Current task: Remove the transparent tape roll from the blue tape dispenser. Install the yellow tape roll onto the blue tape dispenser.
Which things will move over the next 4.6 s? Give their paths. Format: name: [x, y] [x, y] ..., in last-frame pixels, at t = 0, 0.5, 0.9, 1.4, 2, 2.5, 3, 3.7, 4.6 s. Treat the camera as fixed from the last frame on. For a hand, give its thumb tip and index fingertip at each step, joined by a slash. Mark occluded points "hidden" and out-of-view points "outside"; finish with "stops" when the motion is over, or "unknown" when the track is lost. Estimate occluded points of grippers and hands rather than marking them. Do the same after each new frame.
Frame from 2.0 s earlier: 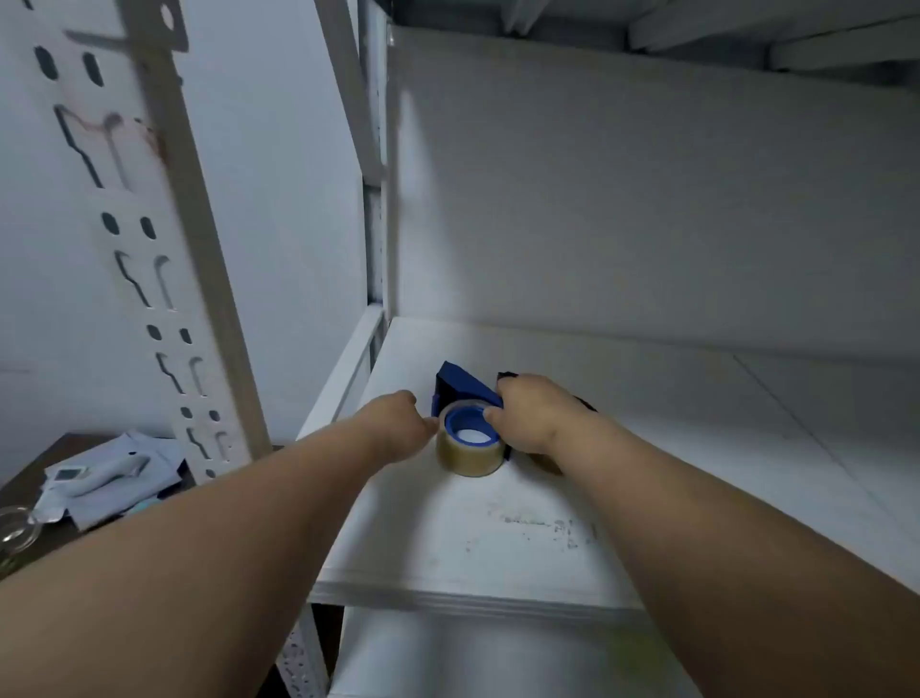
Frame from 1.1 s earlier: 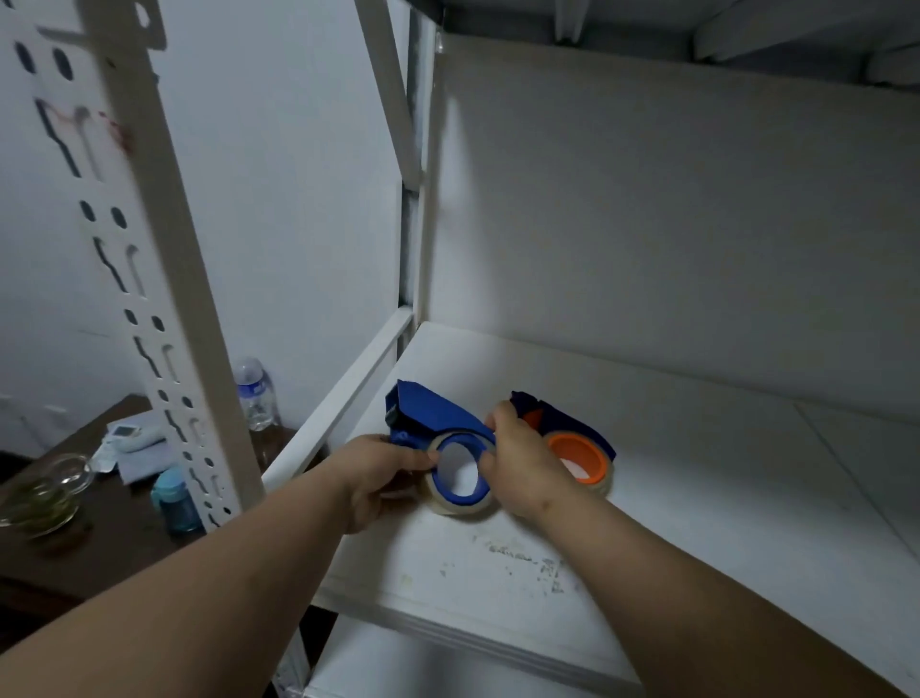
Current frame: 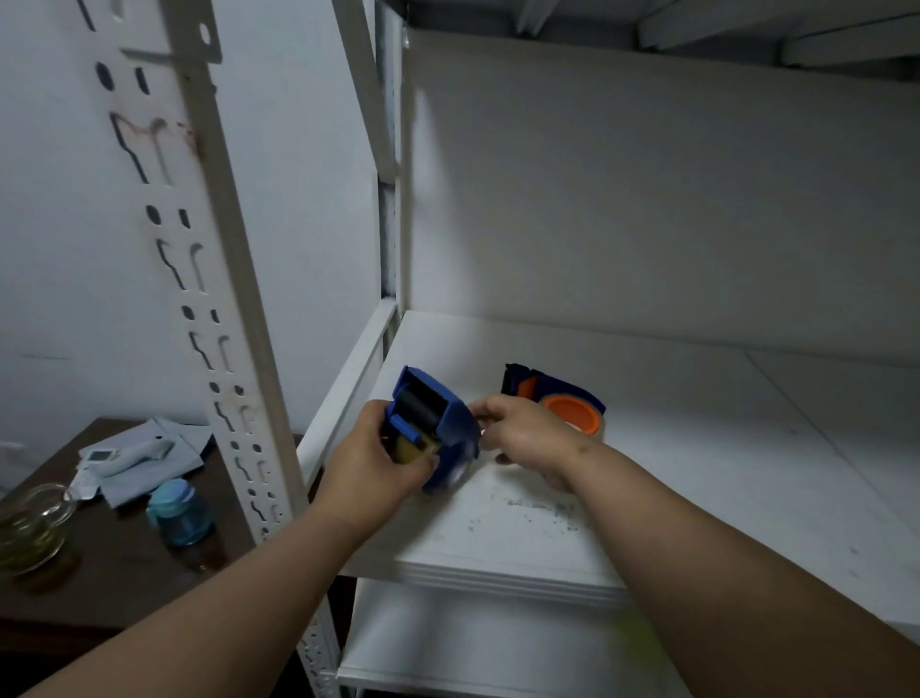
blue tape dispenser: [434, 422] [437, 433] [456, 443] [474, 426] [450, 382] [439, 375] [438, 378] [446, 381] [516, 370]
brownish transparent tape roll: [411, 453] [449, 489] [459, 489] [443, 473] [395, 422] [428, 434] [491, 360] [494, 344] [466, 320]
left hand: [435, 458]/[412, 421] [434, 474]/[411, 447] [422, 474]/[423, 468] [413, 469]/[430, 458] [377, 393]/[382, 401] [401, 404]/[408, 416] [405, 396]/[406, 378] [395, 370]/[383, 358] [468, 383]/[466, 394]
right hand: [481, 437]/[457, 415] [468, 455]/[469, 460] [475, 436]/[483, 452] [490, 421]/[491, 428] [496, 365]/[489, 376] [466, 374]/[478, 374] [505, 342]/[516, 350] [518, 330]/[521, 334] [568, 378]/[559, 364]

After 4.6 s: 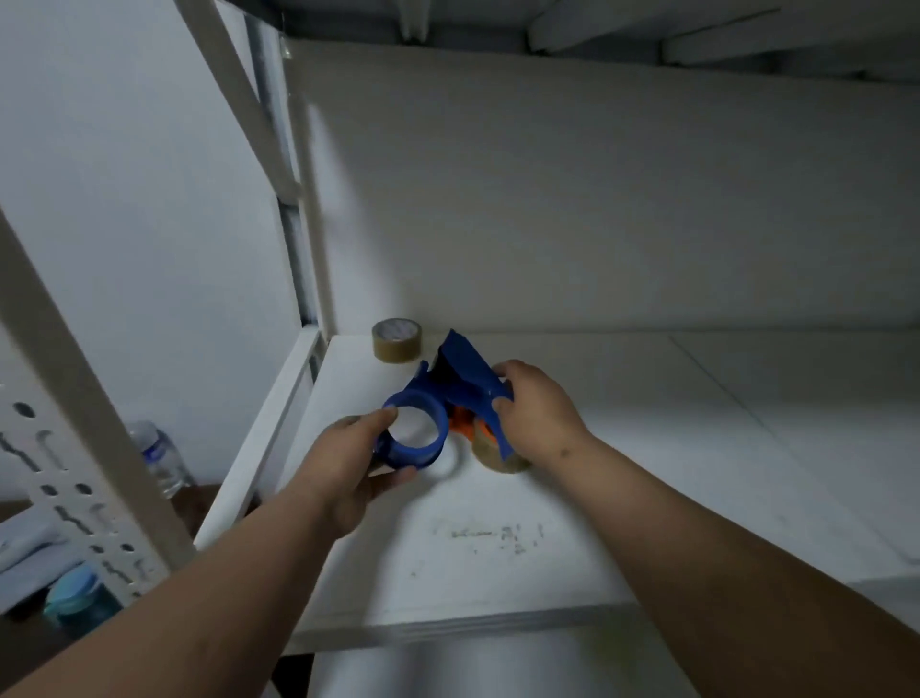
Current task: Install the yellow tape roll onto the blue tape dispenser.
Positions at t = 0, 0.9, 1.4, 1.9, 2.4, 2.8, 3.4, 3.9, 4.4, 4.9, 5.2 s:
blue tape dispenser: [446, 394] outside outside outside outside outside [885, 381] [919, 441] [722, 434] [552, 391] [521, 337]
yellow tape roll: hidden outside outside outside outside outside outside outside [805, 514] [595, 471] [553, 412]
left hand: [396, 416]/[395, 427] outside outside outside outside outside [886, 391]/[869, 383] outside/[911, 459] [745, 475]/[724, 456] [551, 437]/[563, 428] [513, 371]/[527, 372]
right hand: [499, 395]/[490, 380] outside outside outside outside outside outside outside [805, 516]/[767, 493] [589, 474]/[578, 455] [544, 413]/[541, 403]

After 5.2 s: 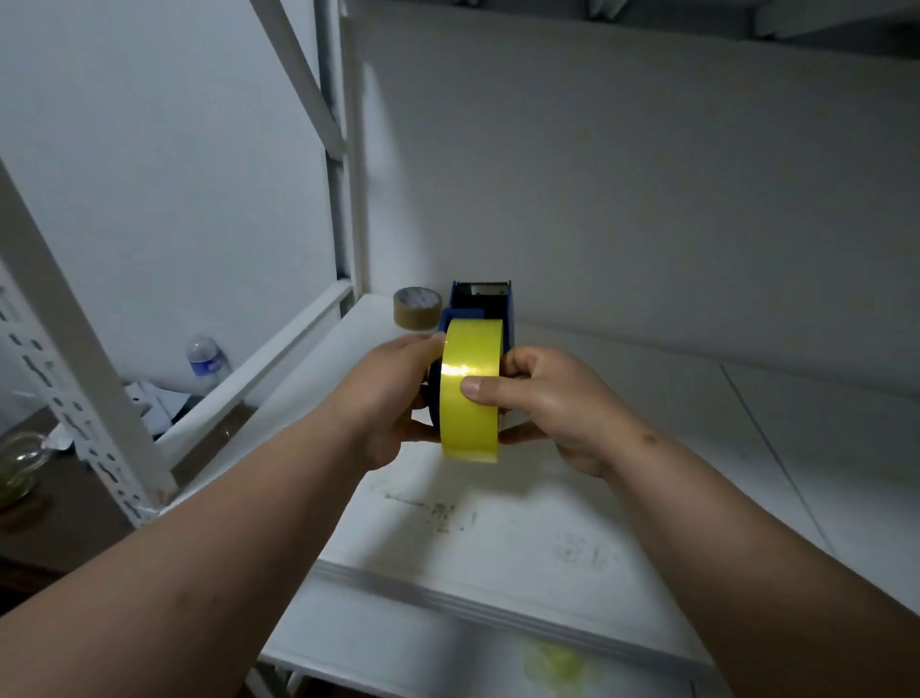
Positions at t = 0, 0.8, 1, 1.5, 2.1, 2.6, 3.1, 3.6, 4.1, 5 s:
blue tape dispenser: [471, 309] [326, 272] [324, 279] [342, 302] [337, 319] [309, 316] [315, 328] [310, 349] stops
yellow tape roll: [471, 389] [321, 340] [312, 352] [338, 379] [346, 389] [323, 377] [312, 394] [296, 423] [307, 430] [302, 430]
left hand: [452, 341]/[475, 348] [312, 306]/[344, 316] [307, 303]/[343, 325] [335, 342]/[362, 342] [325, 346]/[359, 356] [318, 379]/[342, 345] [323, 399]/[330, 358] [306, 354]/[308, 380] [328, 383]/[322, 381] [329, 394]/[326, 379]
right hand: [460, 386]/[471, 379] [308, 378]/[337, 340] [298, 384]/[330, 357] [321, 392]/[361, 297] [347, 445]/[365, 333] [330, 396]/[346, 389] [326, 362]/[334, 342] [349, 350]/[349, 367] [370, 350]/[378, 362] [371, 350]/[369, 369]

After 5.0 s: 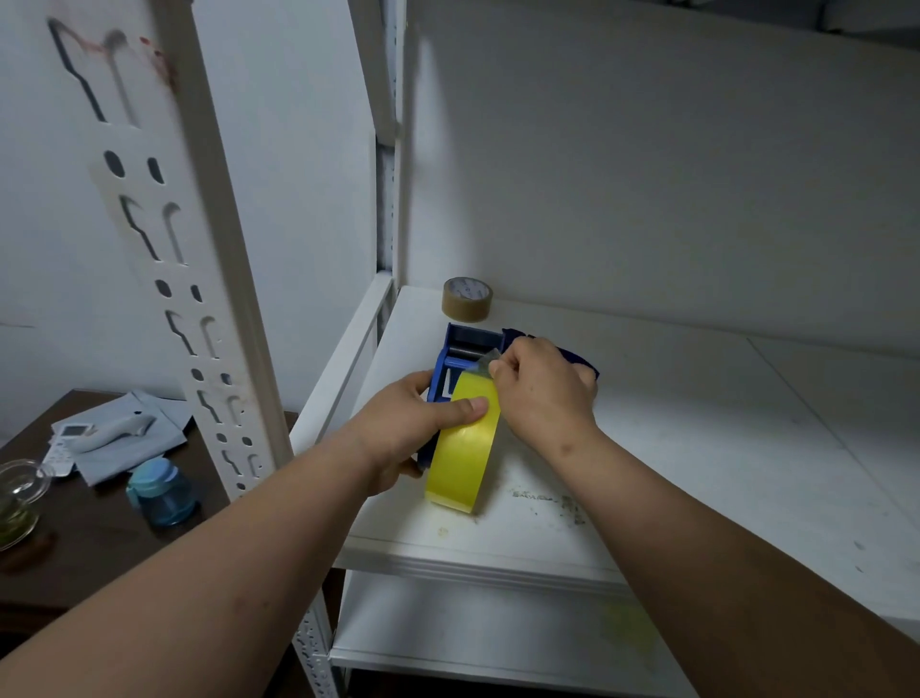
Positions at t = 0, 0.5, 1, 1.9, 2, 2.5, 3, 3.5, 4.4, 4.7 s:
blue tape dispenser: [459, 360] [463, 352] [455, 356] [481, 357] [481, 358] [489, 351] [489, 350] [492, 349] [475, 369] [472, 373]
yellow tape roll: [463, 442] [460, 433] [460, 437] [460, 431] [461, 431] [465, 421] [471, 418] [474, 414] [460, 435] [455, 444]
left hand: [489, 402]/[471, 387] [479, 379]/[447, 371] [478, 382]/[471, 375] [487, 352]/[476, 390] [502, 413]/[491, 393] [497, 373]/[463, 377] [495, 393]/[469, 381] [501, 380]/[472, 376] [478, 431]/[468, 406] [472, 443]/[471, 420]
right hand: [500, 352]/[505, 372] [511, 347]/[517, 368] [497, 340]/[502, 357] [499, 291]/[500, 304] [497, 289]/[503, 301] [501, 263]/[516, 281] [511, 253]/[520, 267] [512, 230]/[534, 245] [493, 267]/[505, 281] [473, 312]/[490, 323]

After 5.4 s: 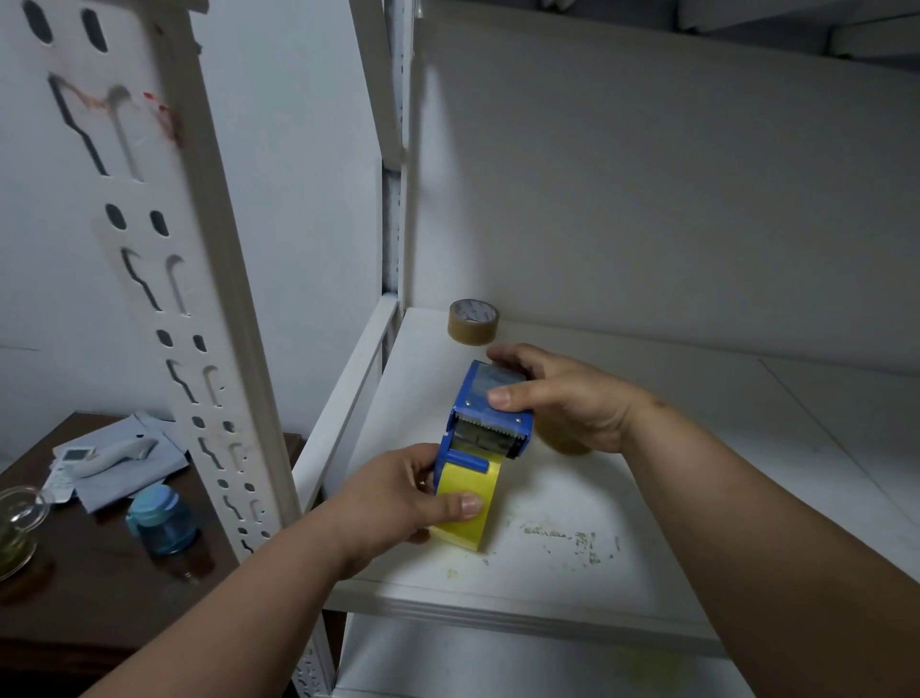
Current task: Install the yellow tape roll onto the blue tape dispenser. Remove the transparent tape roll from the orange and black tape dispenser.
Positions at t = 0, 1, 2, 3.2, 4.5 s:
blue tape dispenser: [486, 420] [474, 464] [470, 470] [466, 395] [496, 383]
orange and black tape dispenser: [560, 394] [560, 394] [560, 394] [560, 394] [613, 322]
brownish transparent tape roll: [563, 439] [563, 439] [563, 439] [563, 439] [616, 370]
yellow tape roll: [466, 499] [454, 526] [452, 531] [463, 463] [464, 425]
left hand: [482, 498]/[482, 464] [469, 538]/[476, 492] [460, 543]/[469, 503] [414, 398]/[424, 428] [549, 352]/[548, 381]
right hand: [489, 403]/[479, 361] [461, 424]/[454, 407] [446, 415]/[451, 415] [484, 454]/[497, 411] [589, 379]/[580, 379]

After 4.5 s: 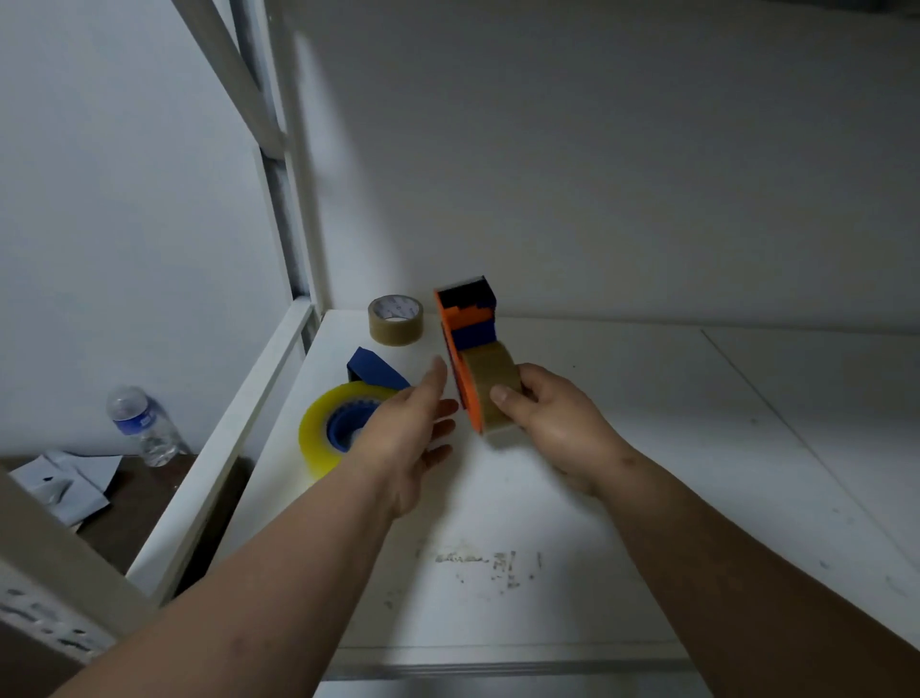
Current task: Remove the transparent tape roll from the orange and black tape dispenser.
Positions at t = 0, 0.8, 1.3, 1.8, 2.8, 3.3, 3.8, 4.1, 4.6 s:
orange and black tape dispenser: [467, 334] [451, 377] [389, 307] [433, 301] outside outside outside outside outside
brownish transparent tape roll: [492, 384] [550, 405] [463, 325] [481, 354] [481, 354] hidden hidden hidden hidden
left hand: [444, 359]/[454, 388] [423, 387]/[427, 374] [377, 324]/[369, 305] [417, 320]/[413, 297] [790, 468]/[789, 437] outside outside outside outside
right hand: [492, 385]/[483, 386] [550, 405]/[564, 427] [479, 340]/[460, 312] [496, 294]/[489, 305] [893, 473]/[888, 468] outside outside outside outside

